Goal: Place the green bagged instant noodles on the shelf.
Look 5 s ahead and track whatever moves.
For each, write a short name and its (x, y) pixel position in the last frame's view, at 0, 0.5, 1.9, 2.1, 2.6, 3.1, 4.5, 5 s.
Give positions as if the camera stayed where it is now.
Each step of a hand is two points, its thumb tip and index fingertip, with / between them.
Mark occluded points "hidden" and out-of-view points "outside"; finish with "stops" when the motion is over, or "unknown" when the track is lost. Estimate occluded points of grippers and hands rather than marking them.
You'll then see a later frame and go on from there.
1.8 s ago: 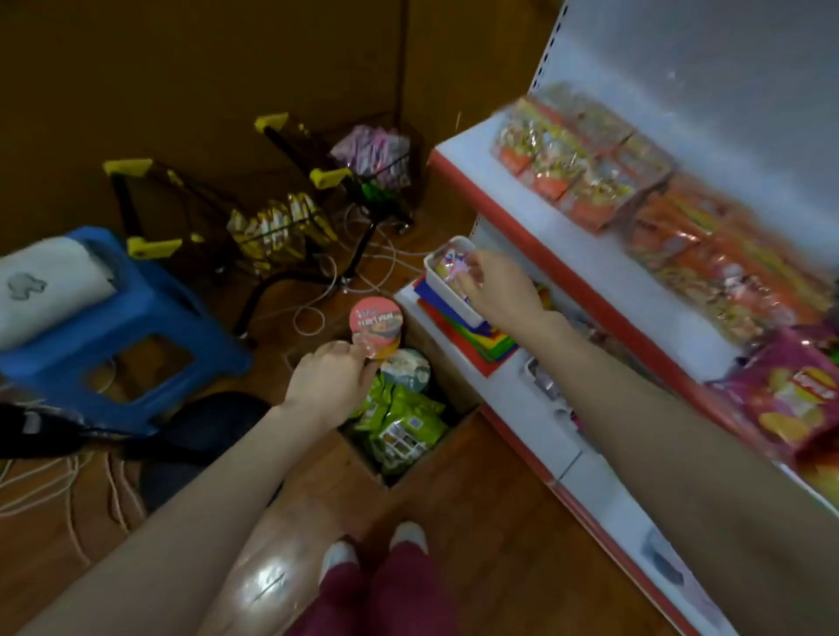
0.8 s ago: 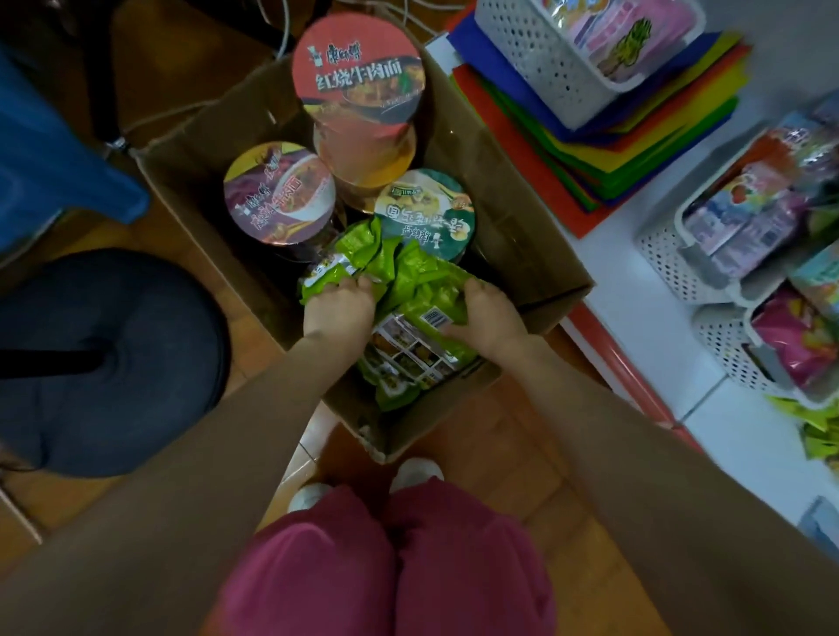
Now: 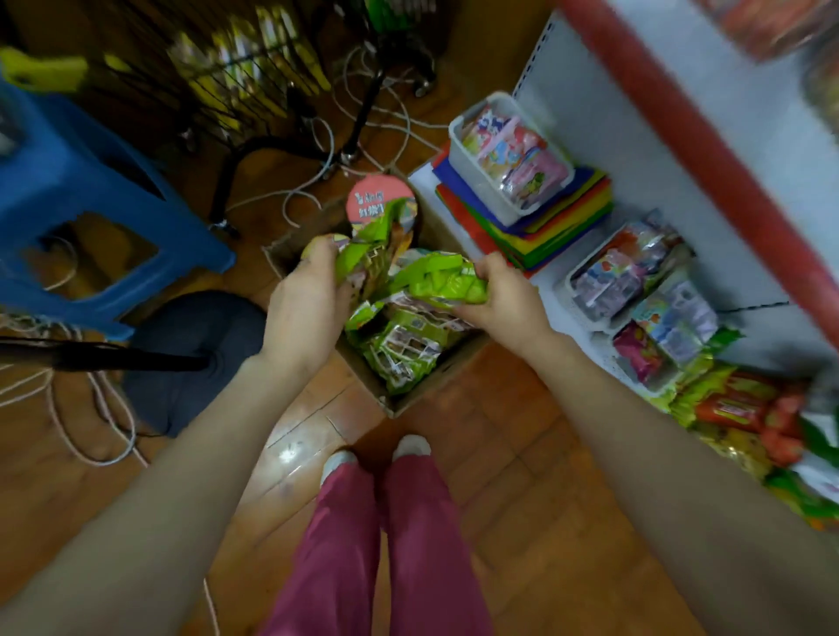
right hand: (450, 300)/(475, 272) outside unknown

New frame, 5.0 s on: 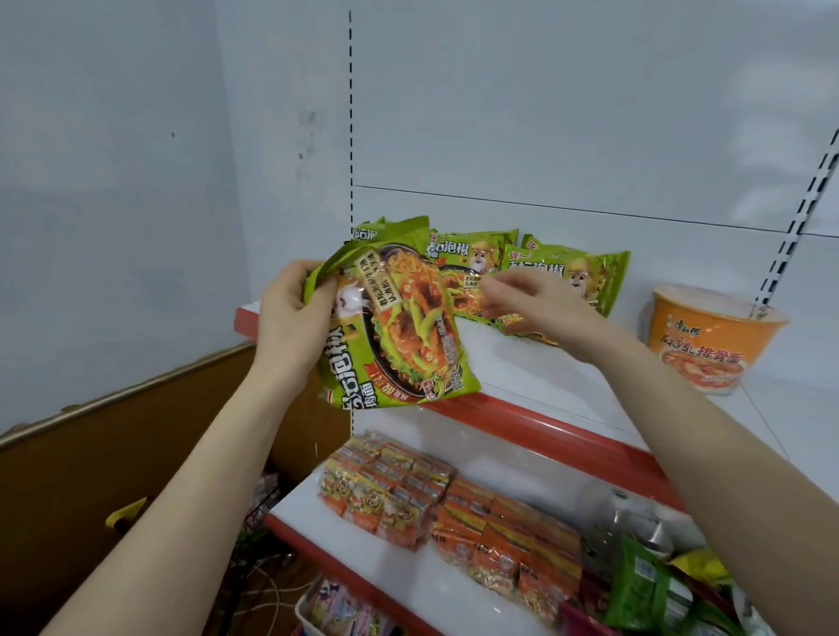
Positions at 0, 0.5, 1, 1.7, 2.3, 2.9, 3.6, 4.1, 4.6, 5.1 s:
green instant noodle bag: (396, 319) (394, 284) (389, 289) (384, 220) (363, 263) stops
left hand: (332, 273)/(344, 270) (309, 278)/(276, 271) (359, 319)/(360, 307) (381, 331)/(383, 348) (376, 327)/(381, 349) (380, 330)/(384, 347) (266, 517)/(249, 538) outside outside outside
right hand: (477, 279)/(477, 285) (428, 280)/(443, 278) (441, 281)/(442, 272) (389, 224)/(401, 225) (370, 275)/(395, 276) (381, 274)/(413, 290) (250, 362)/(260, 358) outside outside outside

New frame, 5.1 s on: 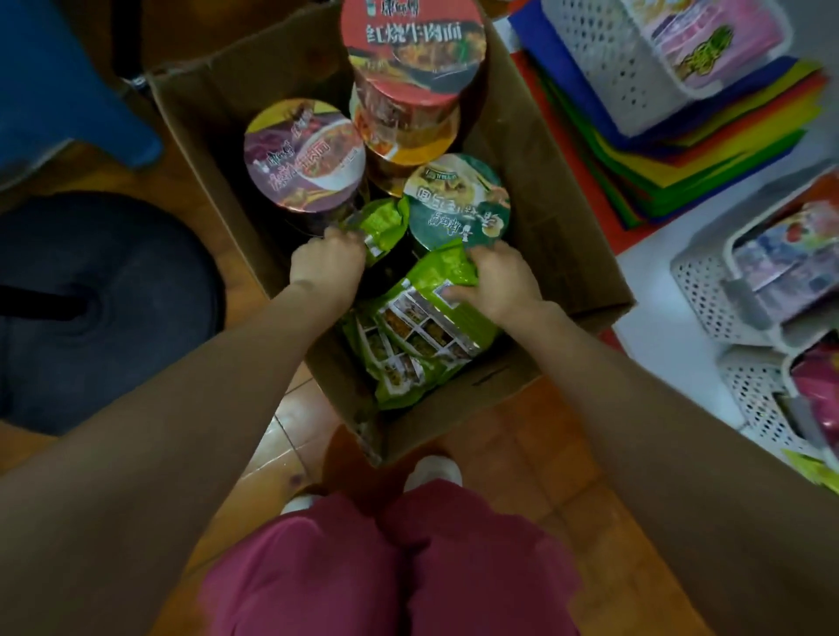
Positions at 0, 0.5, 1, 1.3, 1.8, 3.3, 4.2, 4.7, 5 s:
green instant noodle bag: (435, 308) (552, 218) hidden hidden hidden hidden hidden hidden hidden
left hand: (348, 259)/(339, 227) (361, 186)/(304, 132) unknown
right hand: (441, 289)/(468, 250) (535, 234)/(592, 176) unknown

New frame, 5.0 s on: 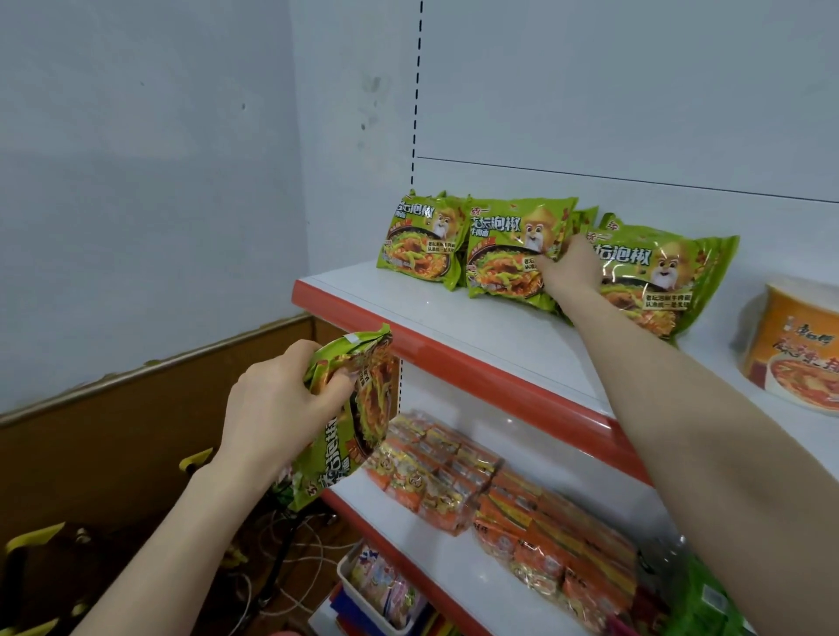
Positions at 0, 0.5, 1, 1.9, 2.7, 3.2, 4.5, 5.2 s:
green instant noodle bag: (345, 417) (345, 408) (348, 411) (435, 369) (596, 298) (716, 243) (623, 291) (631, 291)
left hand: (349, 363)/(326, 356) (352, 357)/(328, 351) (355, 366)/(333, 354) (414, 343)/(390, 299) (545, 323)/(530, 293) (625, 429)/(573, 396) (636, 432)/(579, 389) (644, 437)/(581, 391)
right hand: (541, 252)/(559, 249) (546, 266)/(561, 280) (555, 273)/(563, 278) (479, 342)/(487, 293) (659, 328)/(667, 302) (716, 282)/(736, 281) (639, 320)/(660, 336) (662, 333)/(693, 355)

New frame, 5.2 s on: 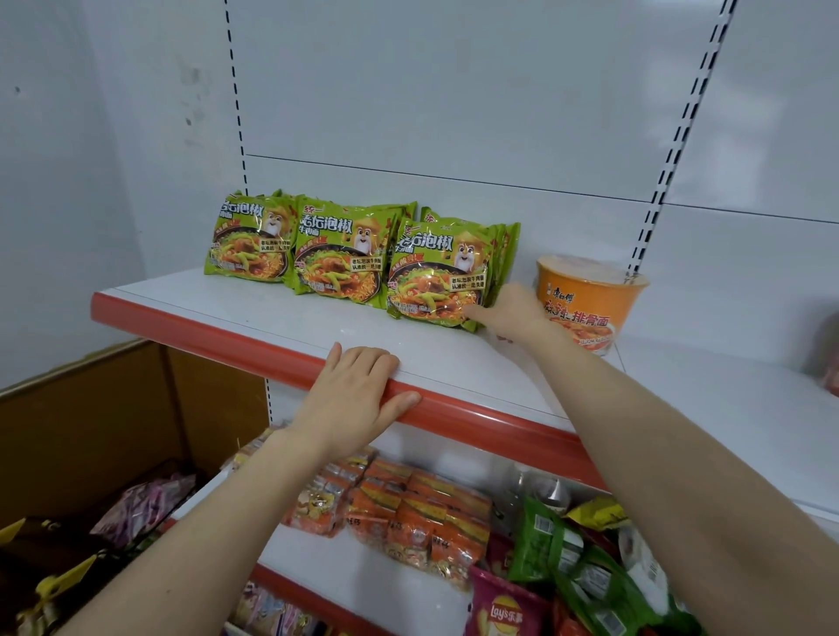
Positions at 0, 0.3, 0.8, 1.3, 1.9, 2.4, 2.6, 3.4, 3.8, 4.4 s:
left hand: (422, 391)/(397, 365) (399, 408)/(369, 386) (82, 624)/outside outside outside outside outside outside outside outside
right hand: (462, 306)/(486, 321) (438, 277)/(442, 280) (92, 411)/(114, 402) outside outside outside outside outside outside outside

